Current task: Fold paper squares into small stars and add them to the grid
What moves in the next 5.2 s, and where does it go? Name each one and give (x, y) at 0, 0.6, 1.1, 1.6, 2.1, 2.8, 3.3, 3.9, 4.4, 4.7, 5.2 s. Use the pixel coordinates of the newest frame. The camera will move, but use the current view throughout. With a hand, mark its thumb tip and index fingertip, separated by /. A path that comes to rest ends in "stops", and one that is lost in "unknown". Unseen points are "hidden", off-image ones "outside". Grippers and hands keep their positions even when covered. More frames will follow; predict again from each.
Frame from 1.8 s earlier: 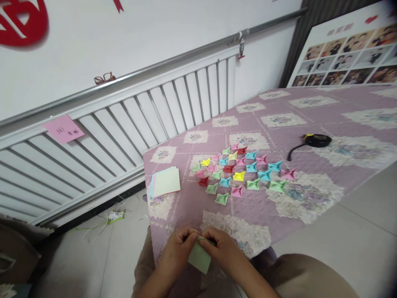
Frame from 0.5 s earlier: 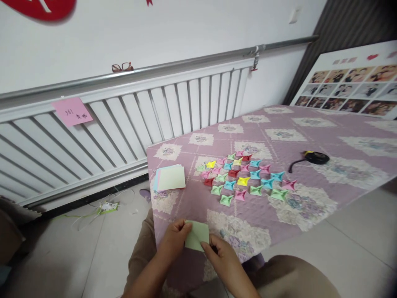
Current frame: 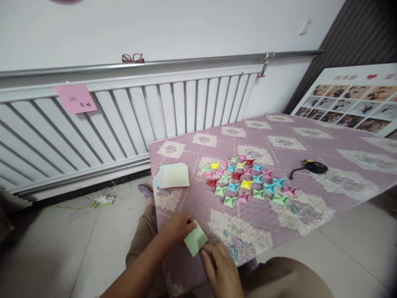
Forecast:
light green origami paper: (195, 239) (195, 233) (193, 232) (190, 234) (190, 235) (191, 235) (191, 235) (190, 236) (191, 235) (193, 231) (195, 234)
left hand: (194, 224)/(193, 228) (183, 236)/(188, 234) (189, 267)/(193, 245) (190, 269)/(194, 246) (192, 270)/(194, 245) (191, 271)/(193, 245) (190, 273)/(194, 245) (186, 278)/(190, 240) (187, 278)/(187, 236) (183, 275)/(187, 236) (186, 275)/(185, 229)
right hand: (204, 252)/(202, 252) (193, 259)/(186, 241) (197, 256)/(189, 244) (194, 221)/(195, 212) (193, 219)/(196, 224) (195, 220)/(196, 225) (195, 221)/(196, 225) (197, 221)/(195, 217) (199, 220)/(195, 214) (192, 248)/(185, 237) (195, 268)/(187, 247)

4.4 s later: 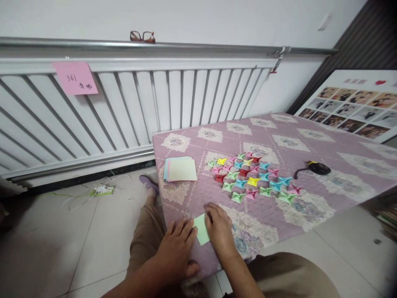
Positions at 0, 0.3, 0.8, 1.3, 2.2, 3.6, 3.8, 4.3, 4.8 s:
left hand: (199, 269)/(198, 229) (195, 267)/(197, 230) (198, 266)/(195, 223) (193, 270)/(202, 236) (196, 270)/(204, 238) (194, 223)/(196, 223) (193, 222)/(195, 225) (192, 224)/(194, 227) (193, 225)/(194, 228)
right hand: (209, 215)/(205, 209) (203, 242)/(196, 231) (205, 260)/(198, 240) (211, 260)/(205, 238) (206, 219)/(205, 213) (213, 229)/(210, 232) (214, 230)/(210, 232) (215, 232)/(210, 237) (216, 233)/(209, 235)

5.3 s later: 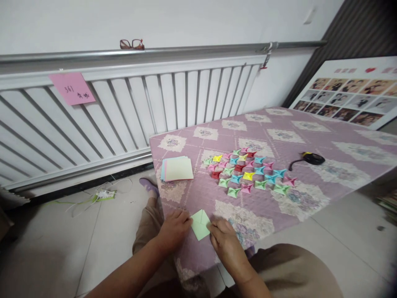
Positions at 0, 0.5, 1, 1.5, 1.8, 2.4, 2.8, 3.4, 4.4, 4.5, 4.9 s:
left hand: (189, 225)/(192, 224) (190, 232)/(197, 223) (193, 235)/(197, 226) (182, 230)/(190, 219) (182, 226)/(189, 214) (200, 250)/(205, 231) (200, 250)/(205, 231) (200, 250)/(205, 231) (199, 249)/(202, 226) stops
right hand: (214, 230)/(206, 228) (218, 238)/(209, 227) (198, 247)/(194, 226) (209, 254)/(206, 233) (209, 251)/(206, 232) (209, 221)/(208, 213) (209, 219)/(208, 220) (209, 220)/(207, 221) (209, 230)/(204, 231) stops

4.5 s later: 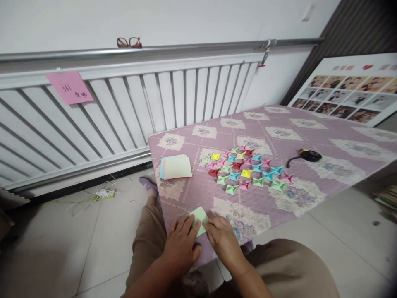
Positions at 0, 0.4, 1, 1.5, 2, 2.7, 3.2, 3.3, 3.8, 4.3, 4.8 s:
left hand: (197, 245)/(201, 223) (199, 245)/(202, 224) (200, 248)/(202, 226) (195, 256)/(202, 230) (196, 252)/(202, 230) (190, 255)/(202, 230) (188, 232)/(189, 213) (188, 221)/(189, 209) (192, 223)/(192, 213) (192, 222)/(192, 215) (193, 220)/(194, 215)
right hand: (207, 226)/(202, 227) (206, 227)/(203, 228) (212, 232)/(206, 224) (209, 245)/(202, 229) (197, 243)/(195, 223) (210, 227)/(208, 226) (208, 222)/(208, 218) (207, 222)/(208, 218) (207, 222)/(209, 218) (207, 222)/(209, 217) (206, 222)/(207, 224)

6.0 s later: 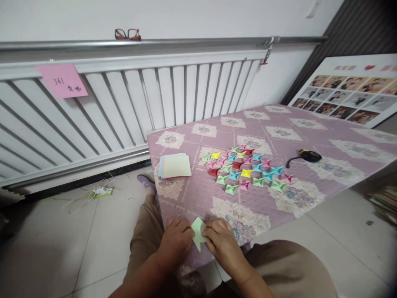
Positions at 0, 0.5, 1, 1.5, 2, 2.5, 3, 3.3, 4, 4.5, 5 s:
left hand: (192, 235)/(193, 238) (190, 236)/(195, 236) (189, 233)/(190, 235) (189, 229)/(188, 233) (189, 231)/(188, 234) (189, 229)/(187, 233) (190, 227)/(187, 232) (190, 228)/(186, 232) (190, 228)/(186, 232) (191, 229)/(193, 227) (197, 235)/(201, 230)
right hand: (208, 237)/(203, 236) (205, 238)/(199, 235) (201, 233)/(200, 234) (200, 230)/(202, 233) (201, 233)/(200, 233) (205, 231)/(207, 234) (207, 228)/(210, 235) stops

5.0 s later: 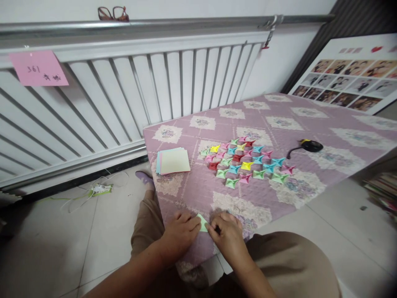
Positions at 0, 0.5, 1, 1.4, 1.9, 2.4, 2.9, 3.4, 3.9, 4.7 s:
light green origami paper: (202, 223) (204, 225) (199, 223) stops
left hand: (198, 231)/(201, 226) (196, 231)/(202, 224) (187, 226)/(197, 219) (193, 240)/(199, 229) (199, 245)/(202, 229) (201, 248)/(202, 230) (193, 253)/(190, 231) (191, 252)/(189, 230) (185, 235)/(190, 227) (195, 232)/(197, 215)
right hand: (209, 224)/(214, 230) (215, 228)/(209, 224) (203, 240)/(196, 229) (201, 242)/(197, 230) (210, 242)/(207, 230) (203, 249)/(193, 226) (204, 246)/(196, 223) (203, 230)/(199, 220) (201, 228)/(198, 226) (202, 226)/(201, 234)

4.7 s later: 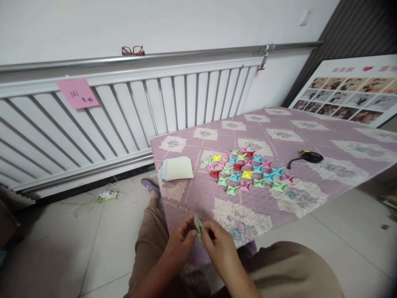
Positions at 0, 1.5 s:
light green origami paper: (198, 225) (200, 235)
left hand: (196, 232)/(198, 218) (196, 240)/(199, 234)
right hand: (202, 227)/(201, 234) (206, 241)/(205, 247)

